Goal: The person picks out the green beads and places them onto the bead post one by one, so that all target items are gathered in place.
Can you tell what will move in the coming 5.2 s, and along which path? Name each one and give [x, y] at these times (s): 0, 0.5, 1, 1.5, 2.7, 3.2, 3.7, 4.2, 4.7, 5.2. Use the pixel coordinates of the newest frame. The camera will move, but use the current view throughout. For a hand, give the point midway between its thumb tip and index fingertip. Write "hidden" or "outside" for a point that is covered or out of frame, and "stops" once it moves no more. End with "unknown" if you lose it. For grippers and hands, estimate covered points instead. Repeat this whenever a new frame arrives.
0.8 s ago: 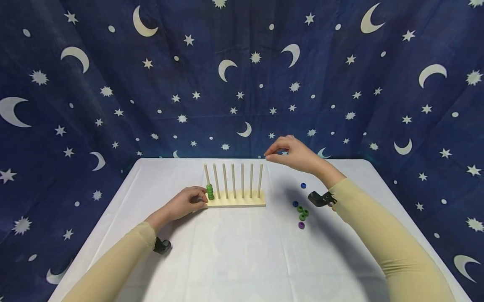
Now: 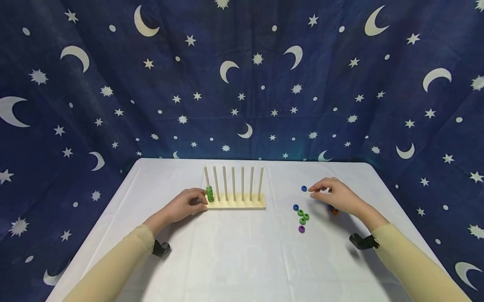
green bead: [306, 216] [306, 216] [306, 216] [307, 215] [308, 213] [307, 213] [309, 202] [307, 182] [294, 167] [281, 163]
right hand: [313, 193] [313, 208] [310, 216] [310, 217] [311, 214] [310, 215] [312, 203] [309, 183] [297, 169] [284, 164]

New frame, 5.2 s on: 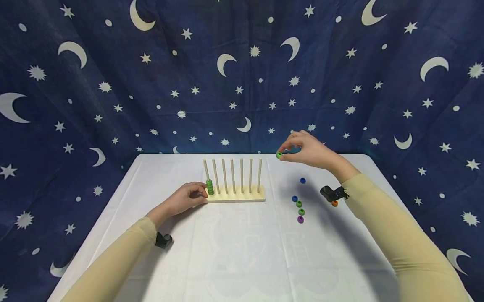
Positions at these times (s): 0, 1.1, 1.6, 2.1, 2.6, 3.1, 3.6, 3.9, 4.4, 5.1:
green bead: [279, 155] [259, 151] [240, 151] [227, 154] [222, 153] [217, 152] [212, 153] [209, 154] [204, 156] [204, 157]
right hand: [281, 157] [261, 153] [241, 153] [227, 155] [223, 154] [218, 153] [213, 155] [209, 156] [204, 158] [204, 159]

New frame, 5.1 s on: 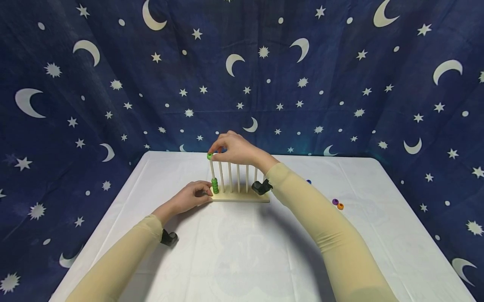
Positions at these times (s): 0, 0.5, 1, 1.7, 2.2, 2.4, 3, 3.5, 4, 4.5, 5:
green bead: [210, 156] [210, 158] [214, 177] stops
right hand: [211, 158] [211, 161] [212, 160] [240, 150] [268, 159] [275, 164] [298, 180] [305, 194] [308, 210] [311, 214] [312, 214]

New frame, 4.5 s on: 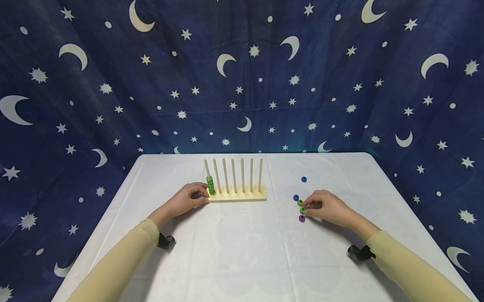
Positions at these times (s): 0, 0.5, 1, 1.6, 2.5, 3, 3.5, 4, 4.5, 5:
green bead: [302, 211] [302, 211] [303, 210] [307, 211] [308, 211] [308, 211] [311, 195] [306, 175] [295, 157] [279, 148]
right hand: [306, 211] [308, 211] [306, 212] [310, 213] [311, 213] [311, 213] [314, 198] [309, 177] [297, 159] [281, 150]

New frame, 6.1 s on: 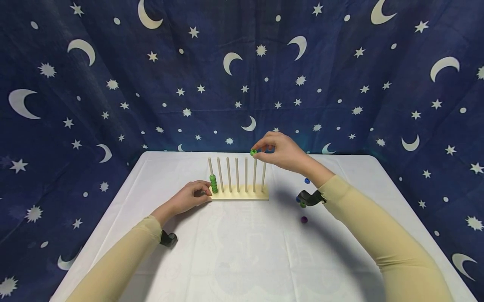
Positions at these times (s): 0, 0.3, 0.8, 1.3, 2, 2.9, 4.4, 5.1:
green bead: [253, 152] [248, 152] [238, 150] [228, 152] [218, 153] [213, 155] [209, 157] [212, 174]
right hand: [255, 155] [250, 154] [240, 153] [229, 154] [218, 155] [214, 156] [210, 159] [224, 149]

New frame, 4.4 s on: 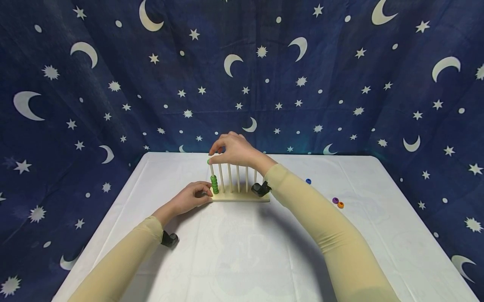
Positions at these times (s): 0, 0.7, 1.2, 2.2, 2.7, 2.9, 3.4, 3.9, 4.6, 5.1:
green bead: [210, 158] [213, 174] stops
right hand: [210, 160] [225, 150] [257, 146] [286, 173] [294, 187] [297, 190] [301, 201] [306, 205] stops

